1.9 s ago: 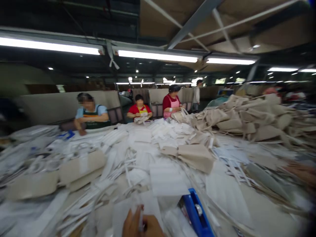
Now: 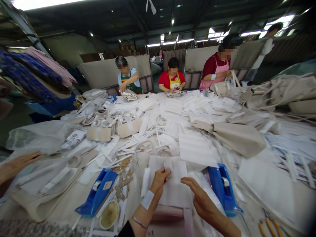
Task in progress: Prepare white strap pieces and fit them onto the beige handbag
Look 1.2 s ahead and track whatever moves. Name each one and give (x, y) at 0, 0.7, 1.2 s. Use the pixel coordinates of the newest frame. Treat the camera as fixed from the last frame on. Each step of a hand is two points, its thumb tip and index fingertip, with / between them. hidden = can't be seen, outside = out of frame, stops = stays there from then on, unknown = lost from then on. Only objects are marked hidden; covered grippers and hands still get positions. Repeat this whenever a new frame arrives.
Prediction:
white foam-wrapped strap piece: (168, 168) (169, 171) (175, 179)
left hand: (172, 170)/(171, 171) (173, 172)/(172, 171) (176, 175)/(174, 173)
right hand: (195, 201)/(180, 184) (186, 205)/(178, 201) (181, 190)/(179, 185)

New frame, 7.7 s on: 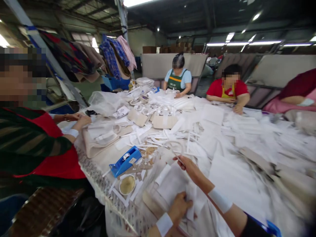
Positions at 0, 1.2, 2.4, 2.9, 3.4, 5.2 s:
beige handbag with white foam cover: (167, 194) (177, 211) (177, 211) (177, 211) (177, 211) (183, 188)
white foam-wrapped strap piece: (191, 199) (192, 203) (189, 204) (187, 204) (188, 206) (189, 194)
left hand: (198, 200)/(195, 199) (197, 208)/(192, 202) (197, 204)/(193, 204) (189, 194)/(189, 200) (191, 195)/(191, 200) (191, 194)/(186, 190)

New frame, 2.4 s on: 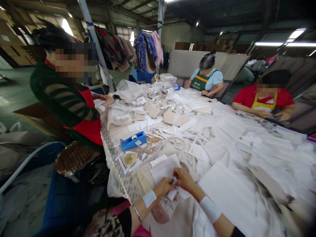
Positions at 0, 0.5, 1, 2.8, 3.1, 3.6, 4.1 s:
beige handbag with white foam cover: (160, 184) (160, 184) (160, 184) (172, 173) (164, 181) (163, 179) (158, 182)
white foam-wrapped strap piece: (173, 188) (172, 188) (172, 189) (175, 180) (176, 182) (176, 184) (173, 184)
left hand: (179, 189)/(177, 189) (177, 182)/(175, 187) (177, 183)/(177, 186) (178, 181)/(174, 177) (178, 183)/(174, 178) stops
right hand: (179, 183)/(175, 178) (176, 181)/(173, 182) (176, 186)/(175, 189) outside outside outside (177, 183)/(176, 185)

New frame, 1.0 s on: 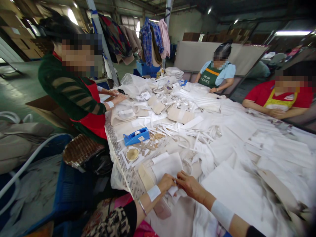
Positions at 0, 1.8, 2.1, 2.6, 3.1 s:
beige handbag with white foam cover: (161, 182) (174, 171) (166, 178) (164, 176) (160, 178)
white foam-wrapped strap piece: (173, 186) (177, 178) (178, 179) (178, 182) (175, 181)
left hand: (179, 181)/(178, 184) (180, 179)/(176, 175) stops
right hand: (178, 184)/(176, 186) outside outside outside (178, 181)/(177, 183)

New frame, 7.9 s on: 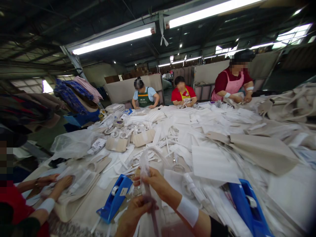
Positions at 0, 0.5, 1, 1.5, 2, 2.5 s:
long strap in translucent sleeve: (146, 179) (163, 175) (164, 180) (163, 175) (161, 165) (161, 172)
left hand: (152, 199)/(154, 199) (165, 175)/(167, 174) (165, 187)/(168, 191) (167, 187)/(167, 187) (162, 174)/(164, 173) (162, 173)/(164, 170)
right hand: (141, 175)/(140, 170) (174, 174)/(169, 178) (160, 168)/(156, 173) (165, 154)/(162, 158) (173, 174)/(169, 185) (170, 179)/(165, 181)

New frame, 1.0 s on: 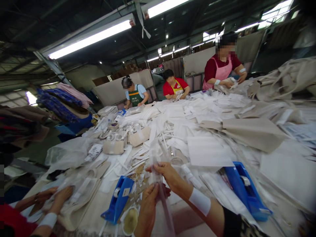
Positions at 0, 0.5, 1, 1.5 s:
long strap in translucent sleeve: (159, 176) (157, 172) (155, 162) (156, 170)
left hand: (160, 184)/(164, 186) (161, 184)/(163, 183) (156, 172)/(158, 171) (155, 171)/(157, 167)
right hand: (152, 166)/(150, 171) (156, 152)/(154, 156) (168, 169)/(165, 180) (165, 175)/(160, 177)

